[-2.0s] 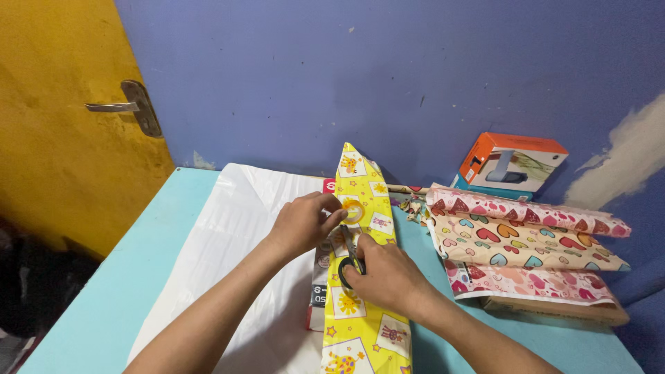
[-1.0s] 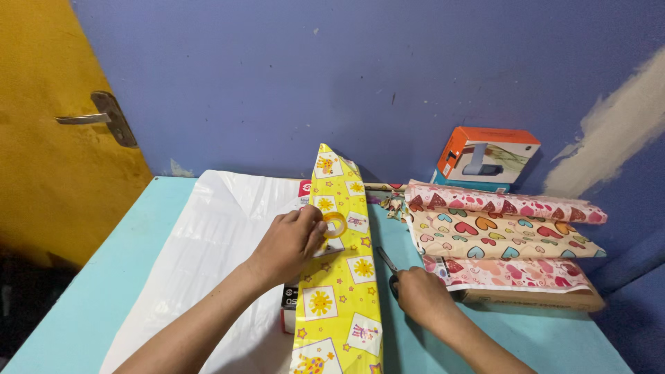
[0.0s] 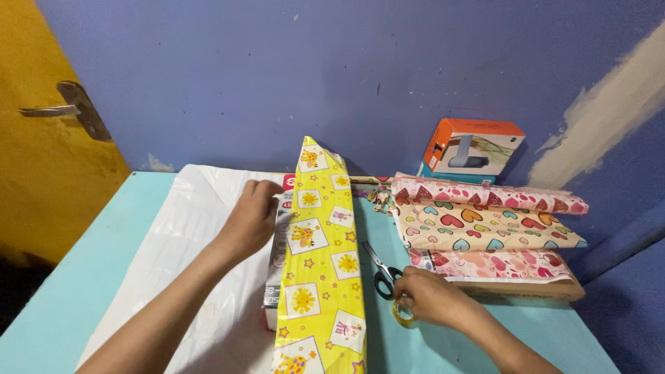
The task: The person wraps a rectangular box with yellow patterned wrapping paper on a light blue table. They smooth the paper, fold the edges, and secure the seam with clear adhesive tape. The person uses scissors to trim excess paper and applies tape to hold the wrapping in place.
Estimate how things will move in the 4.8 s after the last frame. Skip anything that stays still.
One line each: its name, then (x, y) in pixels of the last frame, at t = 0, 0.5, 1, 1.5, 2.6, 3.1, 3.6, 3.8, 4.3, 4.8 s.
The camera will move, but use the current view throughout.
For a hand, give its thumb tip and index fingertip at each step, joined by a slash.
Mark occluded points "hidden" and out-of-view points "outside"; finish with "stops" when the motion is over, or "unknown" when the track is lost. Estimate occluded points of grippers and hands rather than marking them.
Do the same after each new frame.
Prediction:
yellow patterned wrapping paper: (320, 265) (320, 265) (308, 261) (304, 260) (307, 261) (307, 262) (312, 261) (310, 262) (288, 261) (293, 273)
left hand: (277, 200)/(281, 189) (271, 264)/(273, 234) (271, 267)/(272, 232) (273, 269)/(274, 233) (273, 271)/(276, 234) (273, 272)/(274, 234) (274, 271)/(276, 233) (275, 272)/(276, 232) (269, 267)/(272, 234) (253, 242)/(254, 229)
right hand: (403, 303)/(400, 299) (347, 238)/(355, 214) (316, 264)/(327, 216) (291, 276)/(300, 221) (291, 212)/(312, 172) (291, 212)/(310, 170) (308, 193)/(308, 172) (307, 192)/(309, 172) (333, 181)/(335, 161) (388, 313)/(391, 299)

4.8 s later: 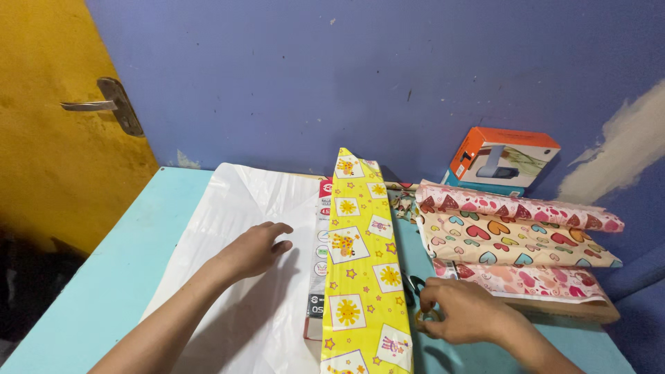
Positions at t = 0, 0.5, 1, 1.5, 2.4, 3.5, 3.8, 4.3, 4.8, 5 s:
roll of clear yellowish tape: (426, 319) (426, 291) (402, 247) (383, 245) (394, 233) (394, 247) (394, 221) (400, 221) (396, 230) (395, 231)
left hand: (290, 244)/(289, 231) (313, 238)/(311, 219) (395, 270)/(386, 229) (390, 264)/(379, 233) (383, 248)/(381, 227) (382, 254)/(391, 224) (380, 224)/(383, 198) (381, 228)/(385, 190) (386, 239)/(393, 209) (383, 241)/(390, 214)
right hand: (426, 326)/(428, 312) (433, 305)/(434, 297) (414, 264)/(407, 257) (398, 251)/(391, 251) (391, 255)/(395, 241) (417, 244)/(398, 240) (398, 247)/(409, 215) (397, 241)/(401, 226) (397, 245)/(400, 237) (396, 248)/(397, 240)

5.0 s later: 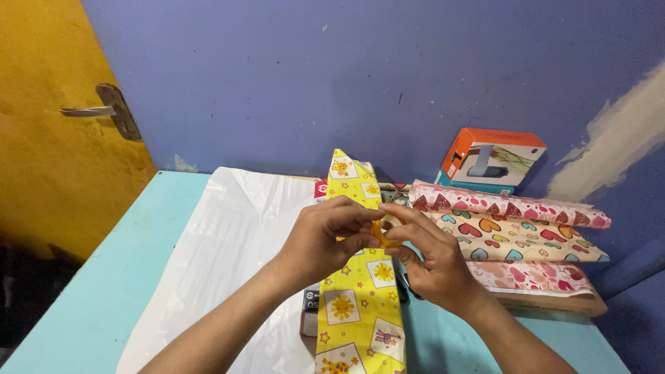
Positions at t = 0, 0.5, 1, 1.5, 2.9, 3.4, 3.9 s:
roll of clear yellowish tape: (386, 231) (384, 235) (382, 232) (382, 231) (342, 194) stops
left hand: (374, 240)/(381, 214) (373, 244)/(377, 222) (368, 245)/(372, 219) (363, 239)/(365, 214) (326, 190)/(316, 175) (319, 190)/(305, 173) (324, 189)/(306, 175)
right hand: (388, 247)/(388, 239) (387, 251)/(387, 243) (387, 251)/(386, 241) (388, 251)/(384, 239) (350, 192)/(344, 200) (336, 184)/(351, 202) (333, 186)/(345, 199)

